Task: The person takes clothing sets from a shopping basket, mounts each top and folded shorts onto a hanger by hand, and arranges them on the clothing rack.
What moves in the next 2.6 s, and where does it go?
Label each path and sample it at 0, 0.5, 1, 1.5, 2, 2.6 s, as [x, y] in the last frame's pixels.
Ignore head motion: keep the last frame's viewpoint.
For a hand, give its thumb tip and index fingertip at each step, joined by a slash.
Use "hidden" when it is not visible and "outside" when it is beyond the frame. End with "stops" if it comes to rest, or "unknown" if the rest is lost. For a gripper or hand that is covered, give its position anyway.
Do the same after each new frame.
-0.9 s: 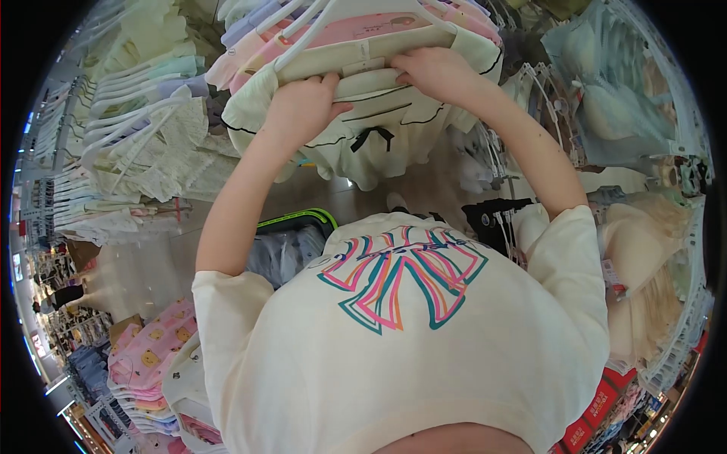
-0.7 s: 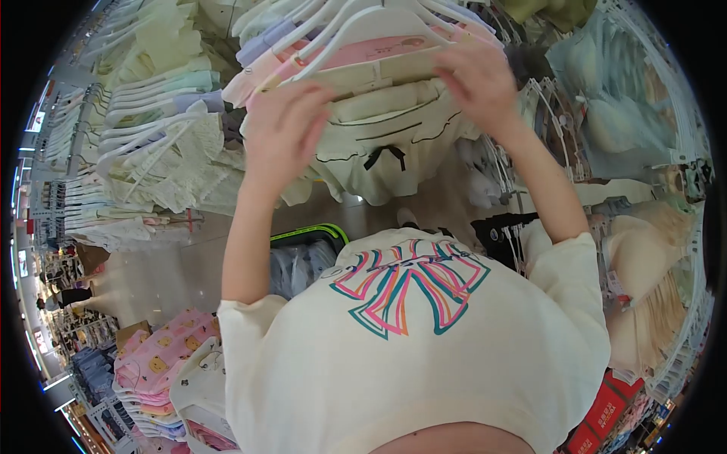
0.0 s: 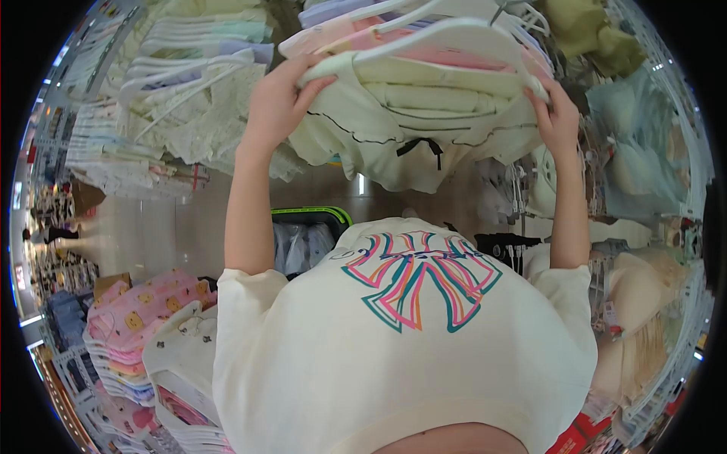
cream pajama set with black trim on white hanger: [420, 116] [365, 163] [349, 172] [387, 157] [424, 150] [435, 113]
left hand: [329, 81]/[321, 66] [311, 150]/[299, 126] [301, 145]/[298, 137] [318, 140]/[309, 119] [283, 221]/[285, 224] [299, 239]/[302, 241]
right hand: [530, 91]/[533, 79] [482, 142]/[484, 132] [460, 172]/[468, 151] [491, 150]/[499, 140] [534, 155]/[539, 147] [548, 91]/[552, 85]

